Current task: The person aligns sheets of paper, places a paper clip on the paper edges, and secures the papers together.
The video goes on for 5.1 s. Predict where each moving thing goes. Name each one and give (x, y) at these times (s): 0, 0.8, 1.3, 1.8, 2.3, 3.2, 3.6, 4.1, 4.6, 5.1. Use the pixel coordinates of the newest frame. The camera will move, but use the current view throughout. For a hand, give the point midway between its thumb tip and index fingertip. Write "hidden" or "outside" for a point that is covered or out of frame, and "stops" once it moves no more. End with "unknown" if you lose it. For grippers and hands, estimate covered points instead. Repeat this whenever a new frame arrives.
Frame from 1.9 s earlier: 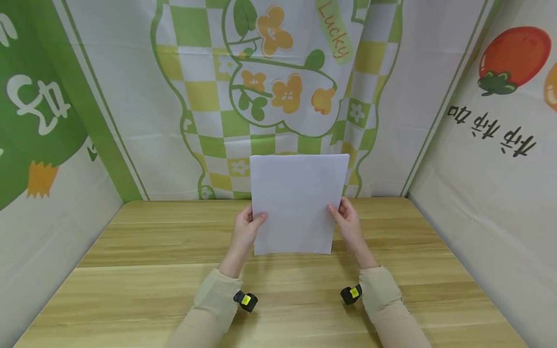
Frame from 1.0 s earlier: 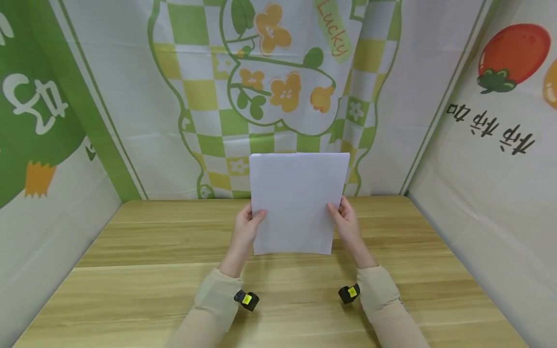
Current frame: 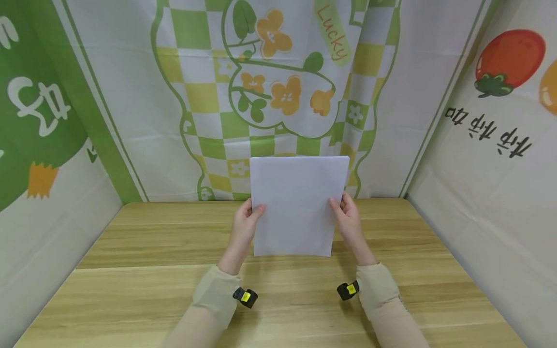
left hand: (257, 200) (256, 198) (256, 192) (256, 191) (255, 181) stops
right hand: (324, 193) (322, 189) (324, 183) (325, 182) (325, 173) stops

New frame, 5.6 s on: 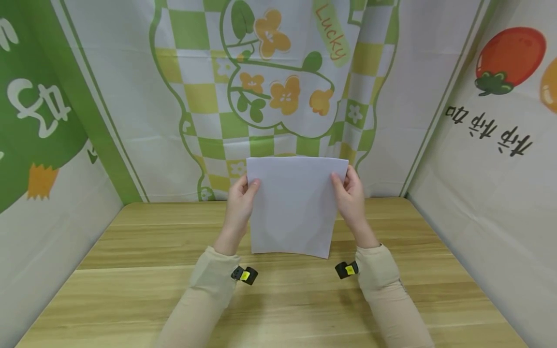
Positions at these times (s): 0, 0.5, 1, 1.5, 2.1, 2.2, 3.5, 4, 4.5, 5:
left hand: (252, 176) (253, 176) (253, 170) (254, 164) stops

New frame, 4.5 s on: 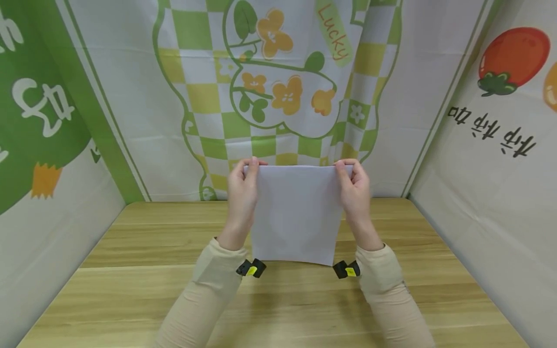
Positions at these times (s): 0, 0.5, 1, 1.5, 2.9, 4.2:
stack of white paper sheets: (297, 214) (296, 215) (296, 215) (295, 213) (297, 218) (298, 239)
left hand: (254, 161) (254, 163) (255, 164) (253, 160) (254, 168) (247, 182)
right hand: (328, 164) (328, 167) (327, 167) (328, 165) (328, 166) (328, 175)

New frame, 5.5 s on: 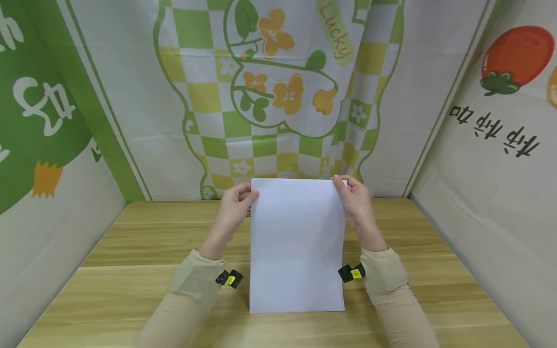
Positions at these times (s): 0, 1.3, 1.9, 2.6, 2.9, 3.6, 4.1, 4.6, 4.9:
stack of white paper sheets: (297, 245) (288, 251) stops
right hand: (324, 179) (316, 208) (318, 216) (322, 214) (325, 213) (339, 212) (346, 213) (349, 218) (348, 219)

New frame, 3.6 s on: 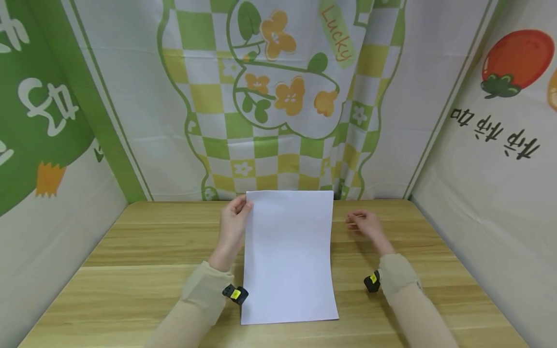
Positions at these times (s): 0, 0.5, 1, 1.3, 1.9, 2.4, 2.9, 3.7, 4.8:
right hand: (340, 213) (346, 214) (350, 219) (349, 221) (348, 220) (347, 221) (346, 222) (348, 225) (349, 226)

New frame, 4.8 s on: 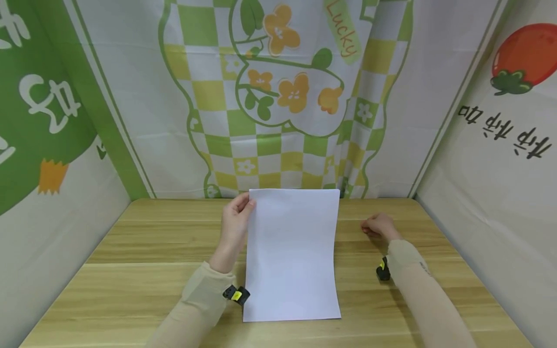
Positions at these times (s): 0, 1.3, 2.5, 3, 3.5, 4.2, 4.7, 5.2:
small paper clip: hidden hidden hidden (357, 197) (356, 195) (355, 186) (344, 183) (334, 183)
right hand: (352, 225) (358, 223) (355, 201) (353, 187) (352, 182) (348, 174) (336, 172) (327, 170)

